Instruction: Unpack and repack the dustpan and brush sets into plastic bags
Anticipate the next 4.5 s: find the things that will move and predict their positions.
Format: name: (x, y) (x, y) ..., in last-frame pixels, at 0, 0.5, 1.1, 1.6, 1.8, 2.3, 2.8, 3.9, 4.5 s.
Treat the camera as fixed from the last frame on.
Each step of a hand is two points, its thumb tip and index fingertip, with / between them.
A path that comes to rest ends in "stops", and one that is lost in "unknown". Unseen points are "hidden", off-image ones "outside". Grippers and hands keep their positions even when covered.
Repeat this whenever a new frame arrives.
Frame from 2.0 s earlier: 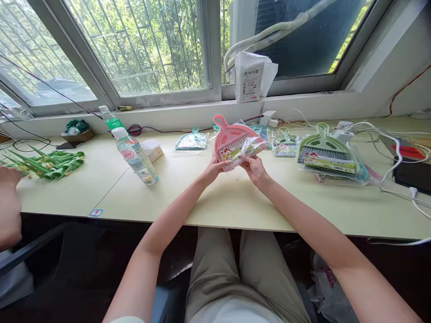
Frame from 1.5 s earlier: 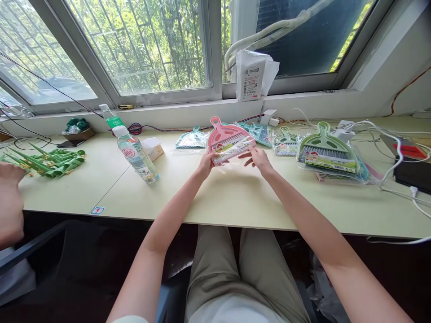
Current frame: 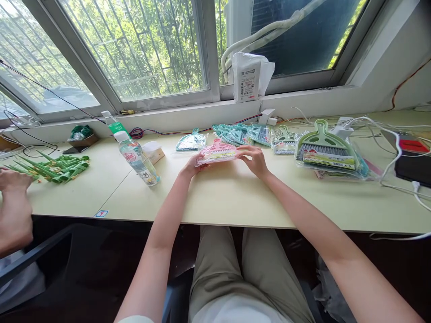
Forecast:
bagged pink dustpan and brush set: (218, 153) (227, 147) (220, 152) (223, 154) (227, 147) (234, 144) hidden (333, 161) (333, 161)
teal dustpan: (192, 142) (192, 142) (192, 142) (192, 142) (192, 142) (192, 142) (192, 142) (197, 156) (216, 157)
teal hand brush: hidden hidden hidden hidden hidden hidden hidden (198, 156) (216, 156)
clear plastic bag: hidden hidden hidden hidden hidden hidden hidden (192, 159) (204, 161)
left hand: (205, 156)/(209, 156) (218, 159)/(221, 159) (211, 158)/(210, 157) (217, 165)/(217, 162) (219, 164)/(220, 155) (223, 159)/(222, 151) (212, 149)/(217, 150) (209, 157)/(211, 160) (202, 158)/(193, 153)
right hand: (238, 155)/(236, 158) (251, 146)/(246, 145) (234, 161)/(232, 149) (240, 155)/(237, 158) (241, 152)/(240, 146) (244, 151)/(247, 145) unknown

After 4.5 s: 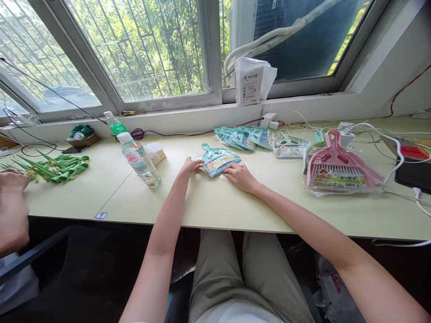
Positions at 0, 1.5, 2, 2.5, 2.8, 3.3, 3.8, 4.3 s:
teal dustpan: (219, 160) (240, 156) (226, 161) (231, 180) (233, 178) (219, 174) (209, 171) (211, 162)
teal hand brush: (219, 159) (240, 155) (226, 162) (231, 179) (232, 177) (257, 172) (254, 175) (240, 176)
colorful paper label: (221, 164) (246, 161) (248, 162) (272, 165) stops
clear plastic bag: (207, 163) (183, 151) (189, 153) stops
left hand: (205, 160)/(195, 156) (179, 156)/(164, 149) (215, 154)/(215, 153) (227, 157)/(228, 166) (228, 156)/(226, 165) (210, 161)/(205, 168) (201, 161)/(200, 162) (205, 151)/(206, 155)
right hand: (226, 174)/(224, 175) (247, 160)/(252, 157) (246, 160)/(248, 156) (233, 166)/(231, 163) (235, 165)/(237, 168) (256, 152)/(255, 162) (256, 165)/(256, 164) (241, 158)/(243, 158)

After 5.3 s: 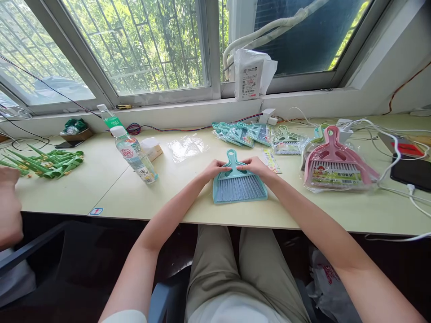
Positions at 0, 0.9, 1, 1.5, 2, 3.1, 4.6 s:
teal dustpan: (239, 184) (240, 185) (238, 180) (220, 158) (222, 158) (232, 159) (231, 151)
teal hand brush: (238, 181) (240, 182) (238, 177) (220, 158) (221, 158) (230, 155) (229, 148)
colorful paper label: (271, 161) (271, 161) (271, 161) (257, 167) (257, 169) (232, 173) (232, 158)
left hand: (234, 169)/(231, 173) (236, 170)/(230, 173) (235, 170)/(232, 171) (217, 158)/(213, 155) (218, 159)/(214, 155) (232, 166)/(228, 154) (224, 161)/(219, 147)
right hand: (235, 170)/(236, 167) (233, 166)/(237, 166) (234, 161)/(237, 164) (256, 161)/(252, 156) (253, 165)/(255, 163) (233, 159)/(238, 158) (236, 158)/(242, 151)

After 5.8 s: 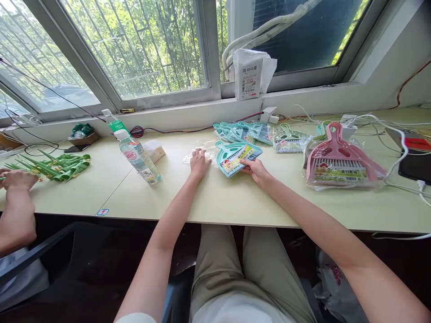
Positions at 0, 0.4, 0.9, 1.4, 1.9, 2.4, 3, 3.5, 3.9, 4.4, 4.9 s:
teal dustpan: (236, 156) (234, 160) (228, 162) (234, 152) (234, 149) (241, 144) (233, 152) (232, 155) (234, 154) (238, 149) (238, 146)
teal hand brush: (234, 154) (232, 159) (226, 160) (232, 150) (233, 147) (238, 143) (231, 150) (230, 153) (232, 151) (236, 147) (237, 145)
colorful paper label: (239, 160) (238, 163) (231, 165) (237, 158) (238, 157) (248, 151) (240, 157) (237, 160) (239, 159) (242, 156) (241, 155)
clear plastic bag: (198, 154) (194, 152) (196, 143) (221, 129) (224, 135) (226, 133) (225, 138) (219, 148) (220, 147) (227, 140) (234, 140)
left hand: (210, 159)/(208, 154) (204, 159)/(205, 158) (198, 150)/(200, 150) (207, 145)/(192, 138) (223, 154)/(229, 158) (236, 163)/(237, 157) (230, 160)/(229, 143) (227, 164)/(227, 166) (227, 166)/(230, 163) (228, 165)/(232, 166) (230, 155)/(228, 154)
right hand: (240, 160)/(242, 157) (238, 163)/(239, 159) (232, 165)/(232, 162) (237, 159)/(239, 156) (236, 158)/(240, 156) (242, 154)/(246, 152) (231, 160)/(234, 158) (232, 161)/(234, 159) (232, 160)/(236, 159) (237, 157)/(240, 156) (241, 155)/(245, 153)

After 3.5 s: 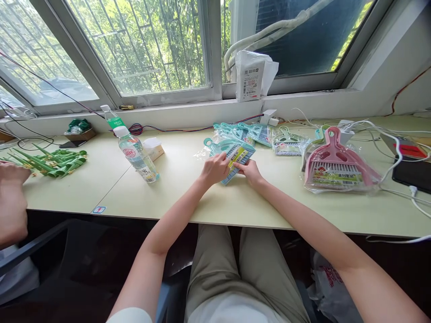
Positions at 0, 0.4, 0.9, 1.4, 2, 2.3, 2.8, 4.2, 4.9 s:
teal dustpan: (232, 156) (234, 155) (238, 150) (238, 147) (238, 152) (234, 147) (223, 148) (232, 147) (191, 139)
teal hand brush: (230, 153) (232, 152) (236, 148) (237, 146) (237, 149) (233, 145) (222, 145) (232, 144) (190, 138)
colorful paper label: (236, 161) (239, 161) (242, 157) (241, 156) (242, 158) (236, 157) (226, 154) (233, 158) (193, 143)
clear plastic bag: (219, 148) (221, 148) (228, 141) (234, 141) (236, 155) (234, 152) (223, 151) (232, 149) (191, 140)
left hand: (227, 164)/(226, 167) (226, 166)/(230, 164) (227, 166)/(232, 167) (230, 156)/(228, 155) (229, 160)/(229, 156) (222, 158)/(222, 155) (211, 149)/(214, 149) (219, 155)/(211, 147) (178, 147)/(176, 142)
right hand: (232, 162)/(234, 160) (232, 161)/(236, 160) (237, 158)/(240, 157) (241, 156)/(245, 154) (241, 158)/(245, 156) (240, 155)/(239, 158) (247, 157)/(240, 150) (245, 155)/(252, 152) (233, 162)/(229, 165)

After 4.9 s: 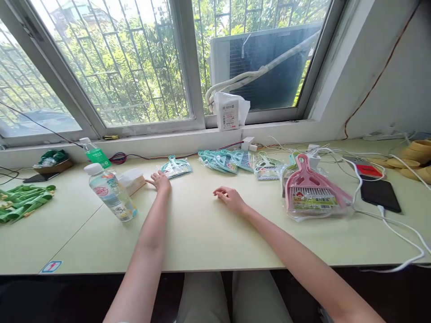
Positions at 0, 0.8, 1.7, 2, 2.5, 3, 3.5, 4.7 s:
teal dustpan: (217, 161) (217, 161) (217, 172) (213, 177) (213, 174) (221, 171) (222, 183) (215, 182)
teal hand brush: hidden hidden (217, 171) (213, 176) (211, 173) (219, 170) (220, 182) (213, 183)
colorful paper label: hidden hidden (218, 181) (220, 188) (220, 182) (228, 177) (230, 183) (252, 182)
clear plastic bag: hidden hidden (218, 178) (215, 186) (214, 185) (219, 180) (163, 168) (173, 182)
right hand: (217, 192)/(214, 195) (241, 170)/(235, 170) (229, 181)/(229, 180) (227, 183)/(227, 177) (242, 171)/(239, 172) (231, 177)/(236, 177) (233, 181)/(240, 176) (255, 175)/(252, 171)

